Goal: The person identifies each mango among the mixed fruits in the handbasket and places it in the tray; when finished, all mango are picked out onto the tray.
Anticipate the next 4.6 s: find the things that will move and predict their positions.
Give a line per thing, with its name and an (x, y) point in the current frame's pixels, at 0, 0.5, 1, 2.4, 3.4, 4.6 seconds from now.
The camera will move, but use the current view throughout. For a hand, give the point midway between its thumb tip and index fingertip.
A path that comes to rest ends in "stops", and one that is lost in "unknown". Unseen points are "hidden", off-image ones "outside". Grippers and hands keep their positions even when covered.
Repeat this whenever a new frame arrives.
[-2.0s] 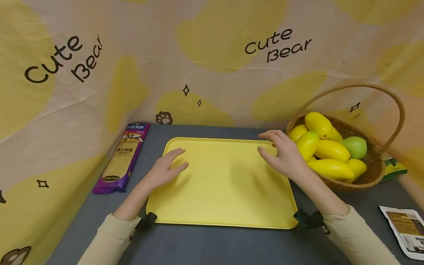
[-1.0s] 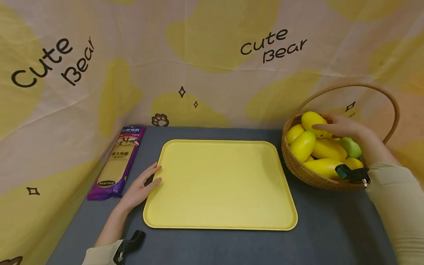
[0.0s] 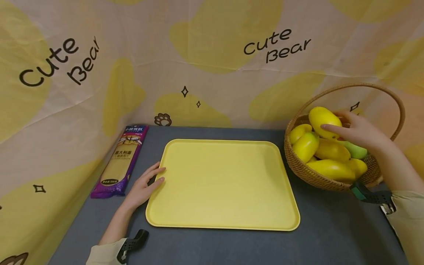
yellow mango: (325, 122) (306, 140) (252, 152) (189, 156) stops
right hand: (327, 118) (308, 137) (252, 150) (183, 150) (181, 152) (193, 151)

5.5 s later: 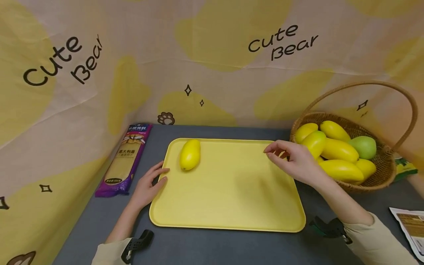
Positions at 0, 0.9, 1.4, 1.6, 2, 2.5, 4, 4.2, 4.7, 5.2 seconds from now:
yellow mango with green tip: (313, 145) (311, 145) (309, 144) (307, 142) (310, 138) (320, 132) (239, 159) (234, 160) (223, 156) (217, 155)
right hand: (264, 155) (311, 142) (307, 140) (304, 138) (308, 132) (322, 122) (238, 148) (232, 148) (220, 145) (214, 144)

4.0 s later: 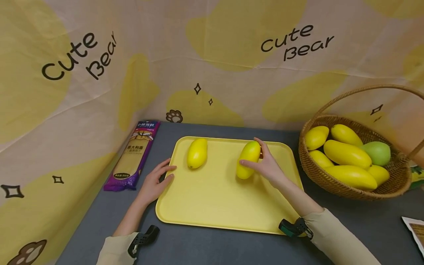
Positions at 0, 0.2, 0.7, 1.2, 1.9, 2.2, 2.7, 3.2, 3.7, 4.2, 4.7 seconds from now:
yellow mango with green tip: (248, 160) (242, 160) (231, 156) (225, 154) (223, 154) stops
right hand: (246, 149) (240, 148) (228, 145) (222, 143) (220, 142) (220, 143) (219, 143) (219, 143) (222, 142) (235, 145) (266, 149)

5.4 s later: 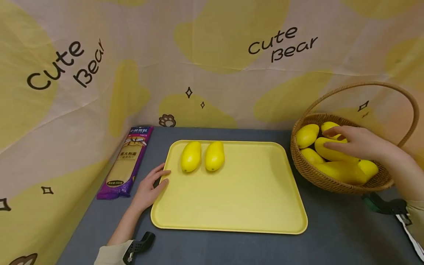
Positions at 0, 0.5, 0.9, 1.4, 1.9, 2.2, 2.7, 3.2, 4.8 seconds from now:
yellow mango: (335, 151) (334, 150) (335, 147) (337, 133) (309, 140) (282, 148) (256, 157) (245, 157) (240, 157)
right hand: (321, 141) (331, 148) (332, 144) (338, 126) (312, 135) (284, 144) (254, 151) (245, 152) (238, 148)

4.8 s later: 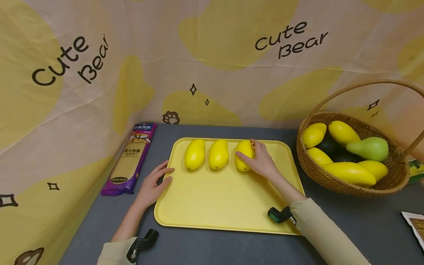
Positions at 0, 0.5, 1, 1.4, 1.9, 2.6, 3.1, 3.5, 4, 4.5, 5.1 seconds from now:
yellow mango: (349, 174) (349, 174) (349, 174) (349, 174) (349, 174) (349, 174) (349, 174) (349, 173) (347, 170) (339, 150) (308, 140)

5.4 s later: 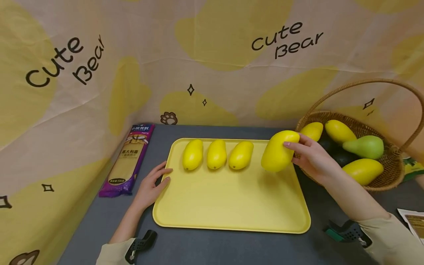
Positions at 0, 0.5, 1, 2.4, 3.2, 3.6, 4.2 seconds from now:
yellow mango: (280, 151) (266, 163) (267, 160) (266, 154) (268, 155) stops
right hand: (283, 140) (268, 148) (268, 146) (273, 140) (272, 142) (269, 147) (267, 155)

